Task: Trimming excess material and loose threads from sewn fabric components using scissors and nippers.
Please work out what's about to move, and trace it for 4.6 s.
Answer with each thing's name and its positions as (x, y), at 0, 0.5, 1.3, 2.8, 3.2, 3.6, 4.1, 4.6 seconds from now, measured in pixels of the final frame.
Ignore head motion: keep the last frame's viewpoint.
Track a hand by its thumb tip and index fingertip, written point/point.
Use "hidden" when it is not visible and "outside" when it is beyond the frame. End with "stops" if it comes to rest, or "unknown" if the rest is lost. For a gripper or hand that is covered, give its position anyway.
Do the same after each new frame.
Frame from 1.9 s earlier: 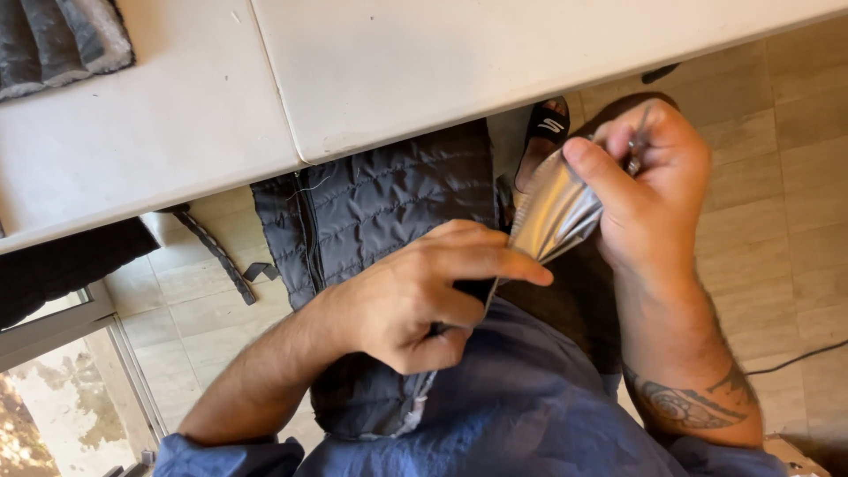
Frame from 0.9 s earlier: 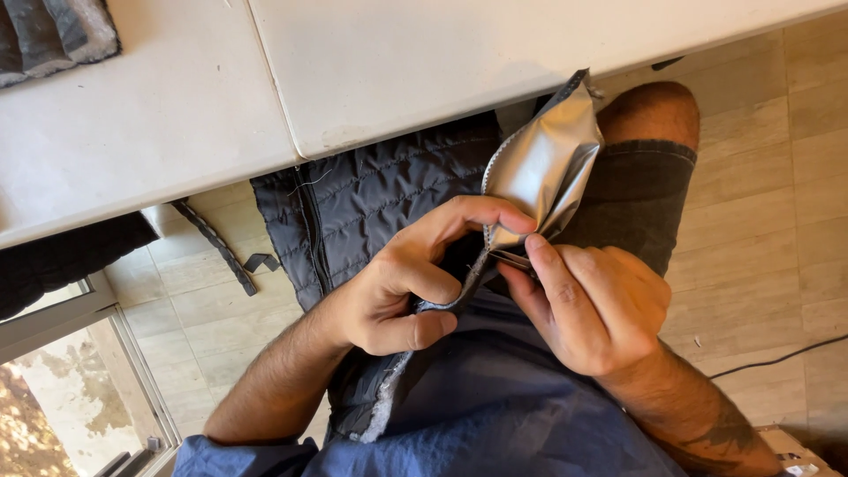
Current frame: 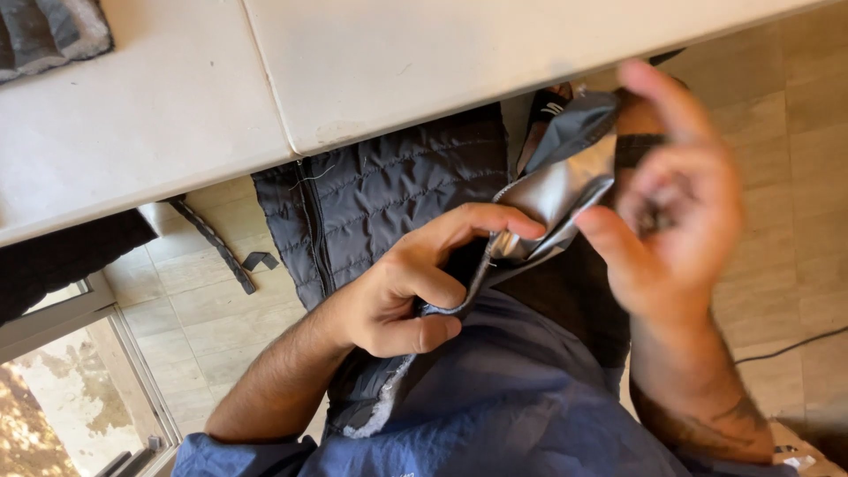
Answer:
dark quilted fabric panel: (384, 209) (395, 198) (383, 195) (359, 200) (363, 200) (414, 235) (376, 201) (380, 203)
silver and black fabric piece: (563, 183) (576, 204) (550, 216) (520, 155) (516, 160) (562, 170) (530, 135) (521, 138)
metal thread snips: (656, 212) (703, 160) (670, 187) (484, 258) (627, 198) (672, 117) (546, 273) (509, 249)
left hand: (458, 320)/(428, 329) (428, 311)/(418, 304) (449, 266)/(427, 272) (452, 288)/(444, 300) (452, 300)/(437, 310) (441, 307)/(430, 310) (430, 292)/(408, 300) (422, 272)/(460, 292)
right hand: (590, 208)/(639, 190) (624, 143)/(675, 177) (603, 175)/(646, 200) (475, 272)/(500, 235) (587, 226)/(626, 176) (609, 128)/(684, 119) (516, 234)/(511, 202) (527, 227)/(457, 196)

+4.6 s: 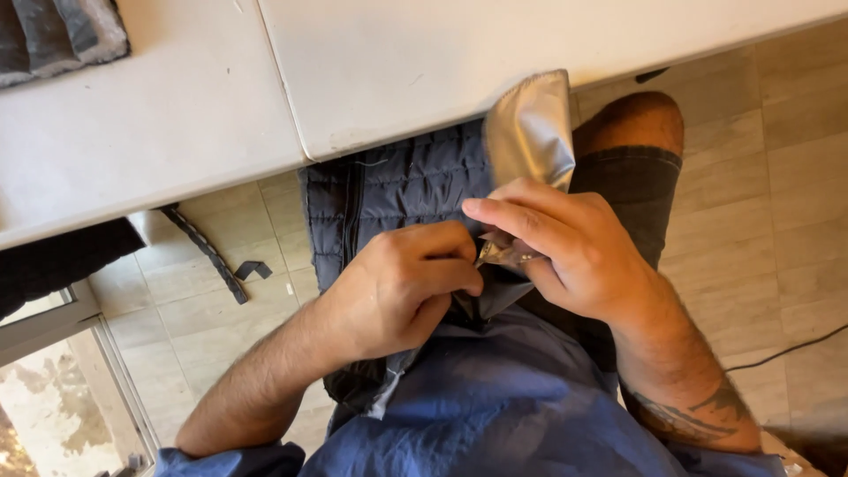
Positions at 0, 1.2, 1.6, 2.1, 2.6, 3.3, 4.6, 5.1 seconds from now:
dark quilted fabric panel: (398, 205) (358, 205) (367, 202) (362, 205) (371, 202) (383, 209) (467, 272) (401, 391)
silver and black fabric piece: (533, 146) (536, 151) (532, 154) (533, 156) (539, 160) (547, 217) (587, 223) (590, 172)
metal thread snips: (519, 252) (497, 272) (494, 259) (491, 260) (487, 259) (622, 166) (722, 205) (540, 273)
left hand: (437, 272)/(474, 291) (464, 294)/(436, 289) (470, 290)/(445, 294) (471, 289)/(450, 293) (477, 288)/(462, 291) (477, 318)/(451, 316) (500, 344)/(439, 341) (504, 325)/(468, 327)
right hand: (535, 231)/(472, 200) (498, 278)/(503, 234) (491, 265)/(510, 231) (488, 271)/(508, 234) (482, 268)/(502, 244) (565, 173)/(636, 169) (692, 169)/(757, 131) (538, 282)/(556, 240)

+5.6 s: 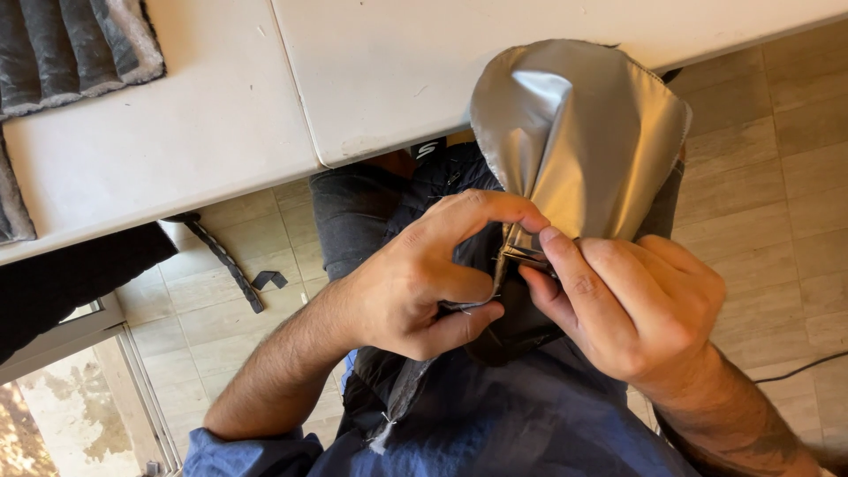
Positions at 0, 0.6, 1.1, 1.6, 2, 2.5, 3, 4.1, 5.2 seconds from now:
dark quilted fabric panel: (404, 374) (404, 370) (398, 369) (397, 363) (395, 364) (400, 354) (394, 361) (401, 361) (403, 360)
silver and black fabric piece: (576, 159) (584, 179) (578, 191) (575, 167) (546, 187) (560, 165) (552, 149) (563, 147) (588, 172)
metal thread snips: (533, 258) (626, 252) (699, 186) (670, 225) (664, 155) (556, 262) (525, 240) (527, 244) (681, 205)
left hand: (503, 305)/(473, 312) (504, 307)/(467, 316) (482, 295)/(448, 299) (503, 235)/(460, 231) (504, 279)/(455, 289) (499, 269)/(463, 276) (502, 275)/(467, 281) (511, 280)/(468, 286) (477, 278)/(440, 281)
right hand: (529, 270)/(549, 230) (597, 247)/(614, 215) (592, 172)/(662, 199) (569, 195)/(636, 220) (566, 157)/(629, 178) (543, 272)/(565, 225) (524, 253)/(549, 224) (526, 258)/(549, 230) (625, 182)/(707, 188)

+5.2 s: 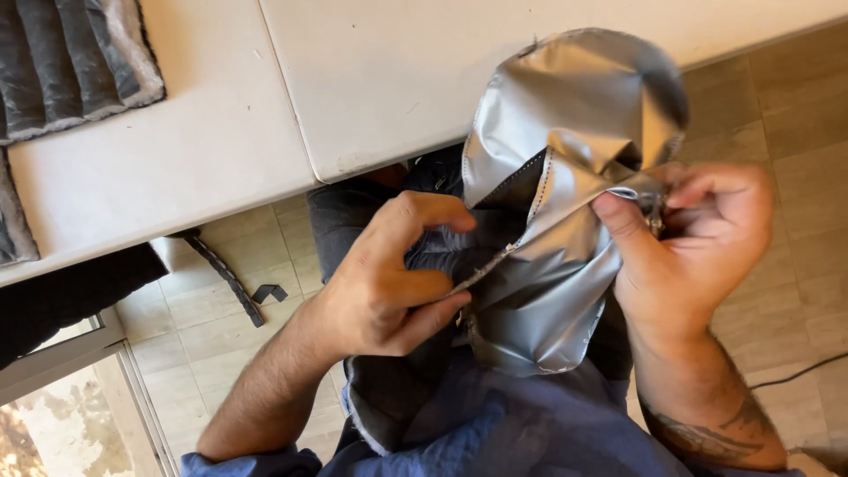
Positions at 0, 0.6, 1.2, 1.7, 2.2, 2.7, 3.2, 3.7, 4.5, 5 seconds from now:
dark quilted fabric panel: (395, 374) (381, 373) (384, 369) (387, 376) (386, 377) (390, 378) (398, 371) (382, 343) stops
silver and black fabric piece: (570, 186) (575, 178) (522, 182) (519, 124) (519, 123) (520, 127) (536, 128) (532, 134) (497, 125) (507, 113)
metal thread snips: (659, 215) (659, 204) (645, 212) (513, 255) (512, 255) (497, 257) (605, 202) (622, 154) (588, 103) (525, 250)
left hand: (464, 292)/(430, 295) (483, 264)/(437, 268) (474, 285)/(427, 293) (486, 281)/(455, 283) (487, 281)/(448, 288) (484, 278)/(457, 287) (493, 283)/(442, 295) (424, 231)/(433, 198) (473, 245)/(428, 262) (481, 259)/(434, 258)
right hand: (604, 194)/(683, 198) (609, 182)/(682, 184) (601, 215)/(644, 163) (508, 267)/(532, 229) (505, 271)/(532, 231) (490, 267)/(513, 246) (538, 225)/(581, 177) (538, 157)/(594, 164) (525, 103)/(558, 115) (512, 260)/(534, 207)

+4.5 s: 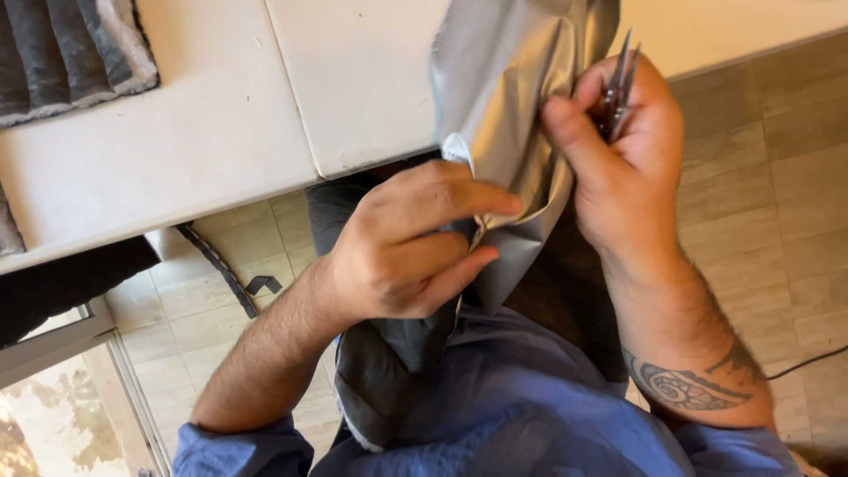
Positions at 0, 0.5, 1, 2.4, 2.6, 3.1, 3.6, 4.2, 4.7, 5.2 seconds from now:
silver and black fabric piece: (517, 119) (537, 109) (552, 112) (582, 130) (581, 129) (556, 109) (575, 130) (582, 114) (598, 121) (607, 144)
metal thread snips: (616, 99) (546, 253) (520, 238) (698, 165) (699, 174) (659, 106) (619, 273) (531, 229) (528, 238) (742, 129)
left hand: (495, 249)/(444, 263) (503, 263)/(450, 258) (503, 280)/(445, 269) (458, 249)/(438, 227) (500, 218)/(460, 212) (504, 266)/(456, 273) (487, 255)/(444, 267) (502, 271)/(455, 276) (508, 274)/(478, 277) (508, 284)/(460, 280)
right hand: (549, 97)/(582, 111) (533, 263)/(556, 208) (511, 253)/(546, 213) (602, 152)/(662, 168) (600, 157)/(653, 173) (579, 118)/(625, 129) (610, 295)/(599, 224) (529, 250)/(557, 207) (522, 258)/(556, 229) (632, 152)/(683, 137)

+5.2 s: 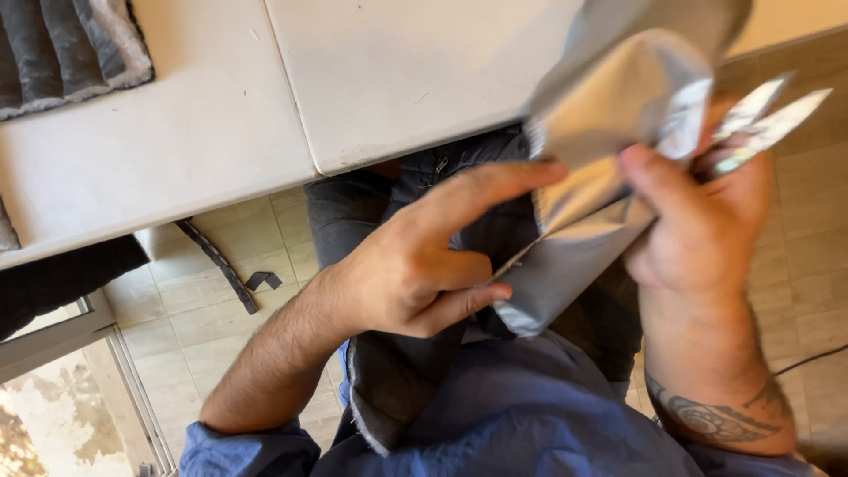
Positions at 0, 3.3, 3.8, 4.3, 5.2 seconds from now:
dark quilted fabric panel: (400, 368) hidden hidden outside outside
silver and black fabric piece: (610, 146) outside outside outside hidden
metal thread snips: (749, 133) outside outside outside outside
right hand: (635, 155)/(688, 140) outside outside outside outside

